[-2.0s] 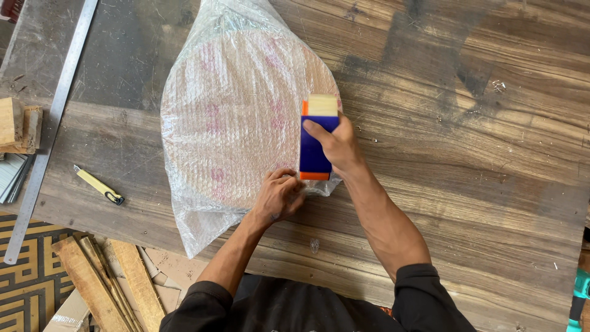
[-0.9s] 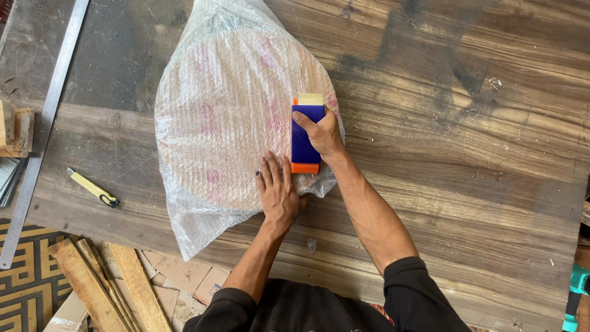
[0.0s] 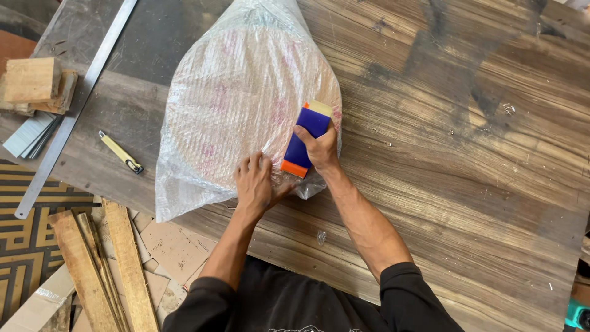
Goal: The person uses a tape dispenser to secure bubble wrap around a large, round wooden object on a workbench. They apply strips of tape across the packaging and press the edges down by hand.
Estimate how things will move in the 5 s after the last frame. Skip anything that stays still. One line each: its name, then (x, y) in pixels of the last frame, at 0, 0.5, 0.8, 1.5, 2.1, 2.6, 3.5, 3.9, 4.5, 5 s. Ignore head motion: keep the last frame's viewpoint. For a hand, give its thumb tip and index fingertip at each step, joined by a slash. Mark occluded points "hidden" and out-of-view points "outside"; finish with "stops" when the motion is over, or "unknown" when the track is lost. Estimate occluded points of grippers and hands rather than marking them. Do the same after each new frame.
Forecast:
blue and orange tape dispenser: (307, 138) (308, 133) (321, 91) (320, 58) (322, 59) (327, 56) (305, 54) (336, 43) (375, 131) (374, 121)
left hand: (293, 188)/(269, 165) (302, 183)/(288, 133) (301, 185)/(288, 136) (301, 137)/(293, 130) (302, 120)/(296, 116) (302, 117)/(299, 113) (297, 118)/(292, 120) (305, 116)/(302, 109) (313, 100)/(309, 84) (324, 132)/(306, 101)
right hand: (292, 127)/(308, 124) (292, 120)/(308, 112) (301, 77)/(324, 69) (300, 50)/(318, 46) (305, 54)/(322, 49) (310, 48)/(329, 44) (274, 68)/(304, 55) (304, 54)/(333, 43) (352, 132)/(371, 128) (359, 109)/(377, 109)

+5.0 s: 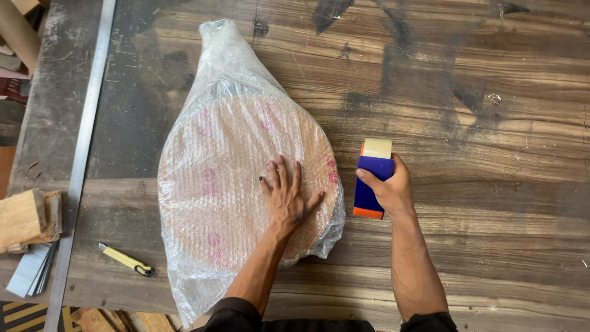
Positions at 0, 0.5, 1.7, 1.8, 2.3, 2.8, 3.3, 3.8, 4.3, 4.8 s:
blue and orange tape dispenser: (373, 178) (343, 193) (328, 179) (334, 159) (311, 151) (303, 149) (309, 148) (310, 145) (309, 128) (308, 91)
left hand: (325, 193)/(297, 163) (321, 248)/(296, 213) (308, 226)/(319, 231) (311, 239)/(320, 247) (304, 222)/(309, 235) (305, 224)/(311, 237) (338, 243)/(317, 207) (308, 191)/(292, 182) (326, 199)/(287, 165) (320, 189)/(288, 162)
right hand: (355, 170)/(372, 163) (342, 165)/(353, 173) (334, 146)/(332, 158) (335, 127)/(337, 137) (300, 130)/(313, 130) (287, 137)/(300, 133) (295, 134)/(307, 134) (301, 125)/(313, 125) (295, 103)/(305, 107) (285, 85)/(303, 78)

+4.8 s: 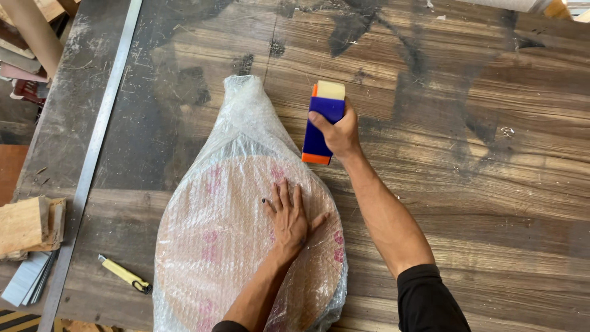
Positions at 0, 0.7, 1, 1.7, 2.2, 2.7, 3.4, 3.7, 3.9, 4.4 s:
blue and orange tape dispenser: (324, 123) (314, 114) (309, 125) (361, 147) (371, 170) (364, 221) stops
round wooden board in bubble wrap: (249, 247) (249, 247) (249, 247) (249, 247) (249, 247) (249, 247) (251, 246) (247, 227) (246, 198) (280, 155)
left hand: (328, 216)/(297, 186) (307, 172)/(303, 172) (305, 170)/(299, 163) (315, 171)/(310, 167) (329, 184)/(320, 181) (321, 243)/(304, 213) (315, 327)/(314, 264) (303, 315)/(308, 251) (277, 288)/(300, 240) (238, 235)/(226, 198)
right hand: (300, 115)/(319, 108) (290, 147)/(316, 131) (283, 153)/(311, 135) (337, 155)/(352, 145) (341, 179)/(354, 162) (314, 208)/(324, 188) (314, 186)/(324, 187) (317, 174)/(324, 183) (325, 169)/(329, 175) (356, 184)/(355, 188)

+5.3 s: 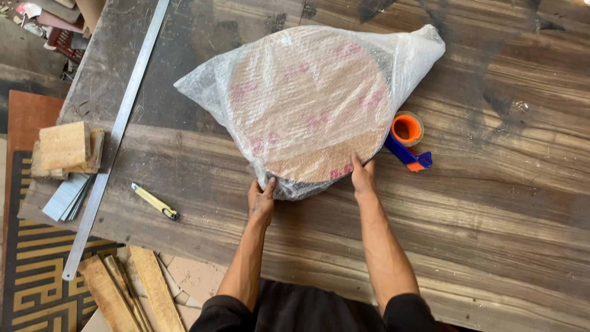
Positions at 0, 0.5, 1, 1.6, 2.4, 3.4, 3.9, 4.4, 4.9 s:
blue and orange tape dispenser: (407, 139) (407, 139) (407, 139) (407, 139) (407, 139) (425, 143) (439, 149) (444, 192) (407, 240)
round wooden board in bubble wrap: (308, 106) (315, 114) (317, 118) (317, 116) (316, 114) (361, 101) stops
left hand: (277, 175)/(273, 181) (303, 215)/(301, 203) (298, 237)/(301, 237) (305, 197)/(305, 192) (315, 164)/(297, 157) (318, 213)/(315, 162) (349, 196)/(337, 155) (399, 180)/(378, 146) (383, 164)/(377, 147)
right hand: (351, 156)/(362, 155) (367, 158)/(388, 153) (298, 239)/(300, 226) (316, 223)/(323, 215) (291, 205)/(308, 175) (390, 141)/(414, 136) (410, 145)/(418, 152) (417, 201)/(420, 201) (376, 254)/(372, 246)

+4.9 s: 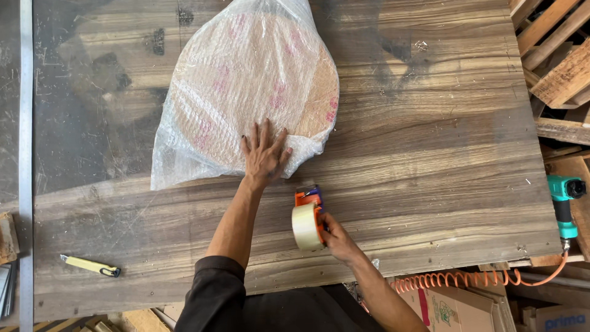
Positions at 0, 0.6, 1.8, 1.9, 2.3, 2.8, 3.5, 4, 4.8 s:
blue and orange tape dispenser: (309, 220) (306, 224) (299, 166) (296, 164) (295, 162) (296, 185) (321, 179) (292, 105) (279, 92)
left hand: (293, 147)/(285, 131) (277, 170)/(284, 131) (278, 160)/(281, 135) (276, 160)/(280, 135) (275, 163)/(282, 137) (272, 165)/(282, 138) (271, 162)/(281, 138) (268, 161)/(277, 137) (277, 165)/(274, 133)
right hand: (320, 233)/(314, 228) (318, 236)/(308, 228) (316, 180)/(301, 183) (307, 183)/(300, 178) (298, 180)/(296, 176) (288, 213)/(293, 197) (321, 225)/(323, 186) (285, 121)/(293, 97) (261, 72)/(272, 75)

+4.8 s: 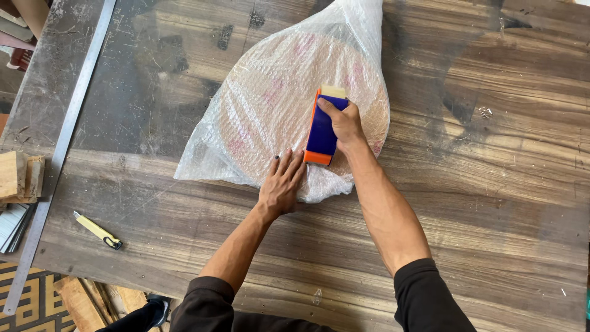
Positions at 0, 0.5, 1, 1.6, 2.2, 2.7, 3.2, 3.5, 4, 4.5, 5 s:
blue and orange tape dispenser: (325, 125) (319, 126) (319, 125) (318, 129) (307, 165) (310, 161) (330, 130) (329, 128) (315, 126) (344, 121) (355, 136)
left hand: (299, 193)/(307, 161) (303, 181)/(305, 169) (335, 182)/(303, 168) (334, 191)/(302, 170) (313, 213)/(286, 198) (313, 204)/(280, 180) (313, 199)/(284, 181) (305, 168)/(306, 171) (304, 167)/(305, 171) (308, 172)/(307, 169) (304, 165)/(289, 146)
right hand: (314, 100)/(323, 105) (308, 101)/(320, 106) (303, 119)/(320, 118) (303, 144)/(325, 118) (292, 180)/(313, 154) (296, 143)/(309, 142) (316, 118)/(331, 118) (310, 124)/(325, 122) (288, 140)/(312, 126) (316, 135)/(332, 124) (333, 152)/(341, 141)

